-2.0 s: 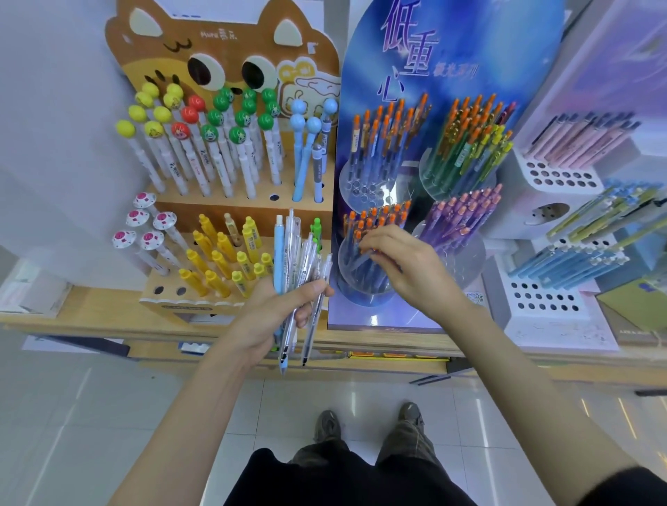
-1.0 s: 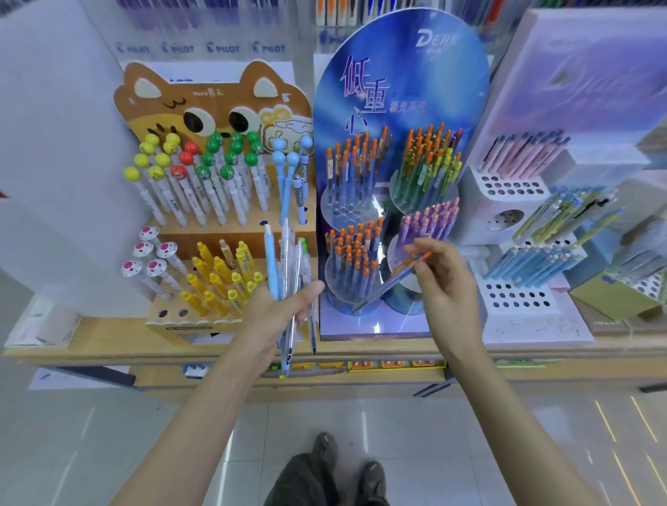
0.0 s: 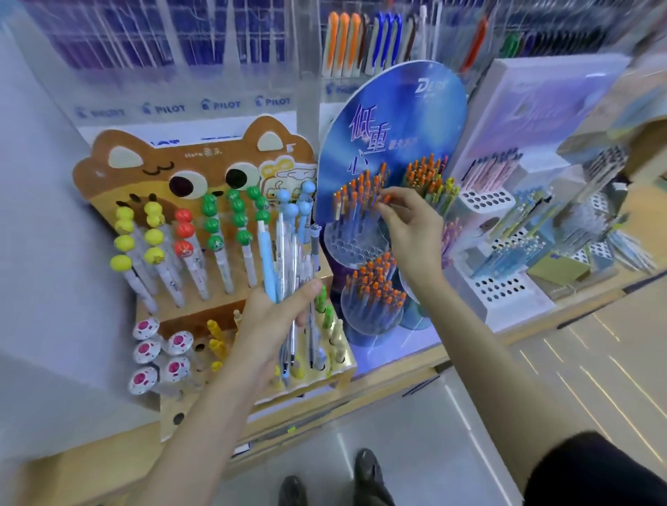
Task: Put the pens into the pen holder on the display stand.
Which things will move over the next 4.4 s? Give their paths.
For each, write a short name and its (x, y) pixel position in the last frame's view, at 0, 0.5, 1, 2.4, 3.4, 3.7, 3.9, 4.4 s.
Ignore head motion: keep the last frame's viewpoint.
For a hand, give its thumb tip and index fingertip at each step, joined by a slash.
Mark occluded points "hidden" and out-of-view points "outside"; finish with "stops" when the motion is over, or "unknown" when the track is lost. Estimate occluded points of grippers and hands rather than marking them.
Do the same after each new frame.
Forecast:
bunch of blue, clear and white pens: (288, 282) (277, 281) (282, 283) (371, 275) (577, 263) (577, 238) (575, 230) (597, 232)
clear gel pen: hidden hidden hidden (406, 285) (649, 251) (624, 231) (619, 225) (612, 216)
left hand: (313, 280)/(304, 314) (300, 272)/(294, 296) (310, 276)/(303, 293) (400, 271)/(407, 272) (604, 259)/(585, 260) (599, 230)/(587, 235) (597, 222)/(583, 227) (607, 225)/(603, 226)
right hand: (381, 206)/(377, 195) (393, 203)/(391, 194) (372, 205)/(369, 194) (426, 246)/(417, 253) outside (642, 223)/(635, 224) (636, 216)/(630, 217) (624, 208)/(617, 207)

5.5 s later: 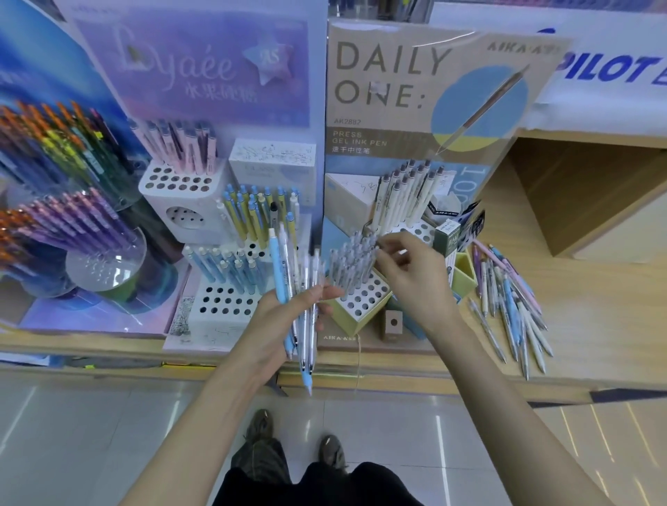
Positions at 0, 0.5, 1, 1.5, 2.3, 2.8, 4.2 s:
bunch of blue, clear and white pens: (298, 300) (315, 298) (305, 299) (300, 295) (312, 316) (308, 317) (303, 318)
clear gel pen: hidden (386, 276) (387, 258) (371, 259) hidden hidden hidden
clear gel pen: hidden hidden hidden hidden (373, 286) (394, 267) (381, 264)
left hand: (320, 288)/(328, 285) (343, 288)/(345, 284) (331, 288)/(337, 286) (327, 284)/(335, 283) (343, 305)/(349, 303) (331, 298)/(325, 308) (320, 300)/(329, 299)
right hand: (378, 250)/(374, 242) (407, 233)/(407, 246) (401, 244)/(389, 234) (385, 250)/(378, 240) (396, 246)/(392, 263) (405, 250)/(399, 240) (395, 255)/(389, 247)

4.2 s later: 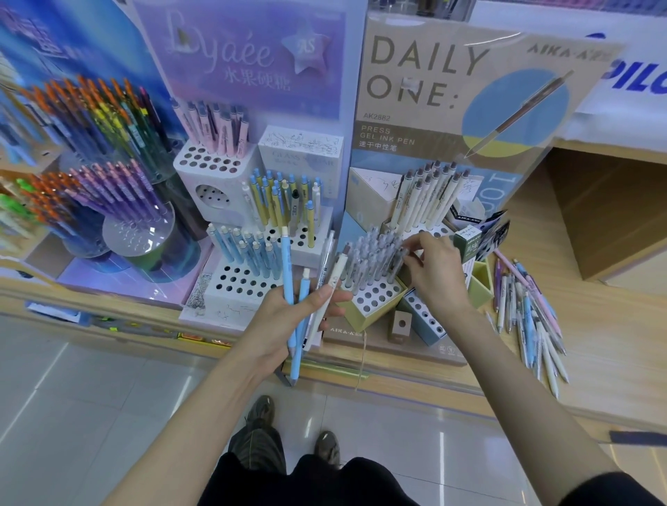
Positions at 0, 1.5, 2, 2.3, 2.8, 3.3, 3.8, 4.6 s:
bunch of blue, clear and white pens: (310, 303) (128, 308) (107, 295) (103, 291) (110, 291) (147, 289) (252, 310) (282, 329)
light blue pen: (300, 323) (242, 257) (234, 256) (233, 252) hidden hidden hidden hidden
light blue pen: (288, 282) (102, 330) (83, 315) (83, 307) (88, 306) (92, 323) (176, 246) (212, 245)
left hand: (328, 287)/(337, 288) (144, 292)/(153, 304) (112, 278)/(140, 292) (109, 272)/(137, 285) (120, 272)/(152, 283) (139, 274)/(158, 290) (185, 230)/(181, 244) (216, 233)/(211, 239)
right hand: (410, 255)/(406, 247) (241, 254)/(249, 245) (235, 252)/(243, 247) (233, 246)/(244, 248) (134, 239)/(140, 250) (181, 249)/(160, 264) (278, 272)/(262, 287) (312, 297)/(297, 309)

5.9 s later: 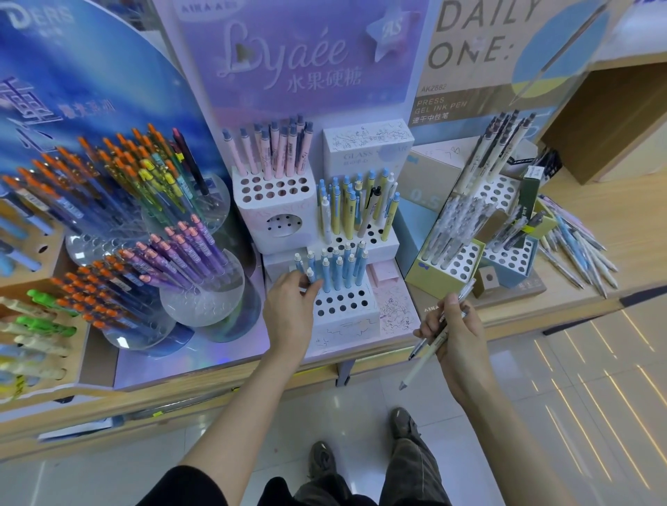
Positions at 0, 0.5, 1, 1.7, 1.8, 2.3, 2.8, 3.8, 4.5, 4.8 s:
clear gel pen: hidden hidden hidden (506, 244) (509, 240) (495, 224) (483, 227) hidden hidden hidden
white gel pen: hidden hidden hidden (568, 272) (574, 263) hidden hidden (575, 171) (533, 152) (514, 148)
left hand: (315, 277)/(307, 287) (312, 279)/(308, 284) (341, 290)/(330, 291) (483, 280)/(481, 289) (489, 276)/(486, 275) (466, 273)/(430, 259) (467, 273)/(428, 256) (552, 203)/(546, 199) (499, 243)/(497, 222) (495, 240)/(494, 219)
right hand: (449, 294)/(439, 309) (450, 303)/(441, 317) (453, 293)/(436, 307) (511, 226)/(520, 224) (520, 220)/(529, 215) (506, 216)/(495, 206) (484, 226)/(482, 217) (574, 163)/(576, 158) (526, 153)/(529, 150) (508, 151)/(512, 141)

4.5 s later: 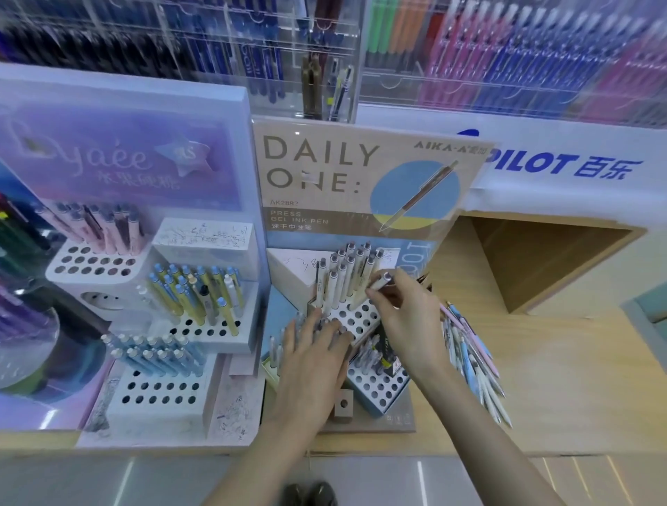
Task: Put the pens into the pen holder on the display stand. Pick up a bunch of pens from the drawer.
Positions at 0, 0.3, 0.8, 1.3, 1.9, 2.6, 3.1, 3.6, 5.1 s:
white gel pen: (369, 291) (358, 280) (356, 286) hidden hidden hidden hidden hidden hidden
bunch of clear, blue and purple pens: hidden hidden hidden hidden (430, 382) (470, 393) (430, 339) (432, 331) (462, 328)
pink pen with blue top: hidden hidden hidden (443, 307) (443, 307) (443, 307) (443, 307) (493, 334) (517, 319)
left hand: (340, 373)/(342, 349) (339, 369)/(343, 345) (341, 365)/(343, 342) (440, 386)/(451, 372) (438, 396)/(436, 398) (472, 383)/(468, 397) (438, 349)/(435, 340) (442, 336)/(433, 350) (481, 325)/(478, 339)
right hand: (369, 288)/(372, 287) (356, 280)/(364, 271) (362, 299)/(366, 297) (522, 375)/(522, 371) (484, 395)/(502, 394) (508, 361)/(507, 358) (466, 309)/(465, 306) (508, 351)/(503, 351) (510, 310)/(494, 327)

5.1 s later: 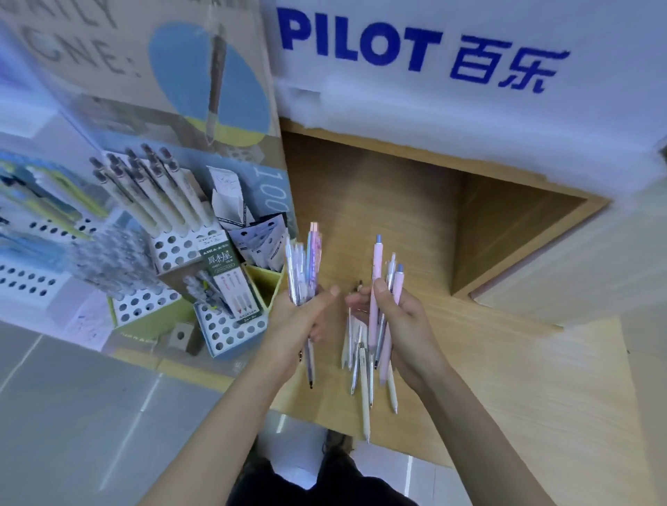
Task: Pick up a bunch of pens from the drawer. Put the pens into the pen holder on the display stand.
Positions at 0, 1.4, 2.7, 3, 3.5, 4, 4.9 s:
bunch of clear, blue and purple pens: (304, 287) outside outside outside outside outside outside
pink pen with blue top: (375, 292) outside outside outside hidden hidden hidden
pair of pink and clear pens: (389, 318) outside outside outside outside outside outside
left hand: (337, 290)/(318, 304) outside outside outside outside outside outside
right hand: (376, 280)/(354, 296) outside outside outside outside outside outside

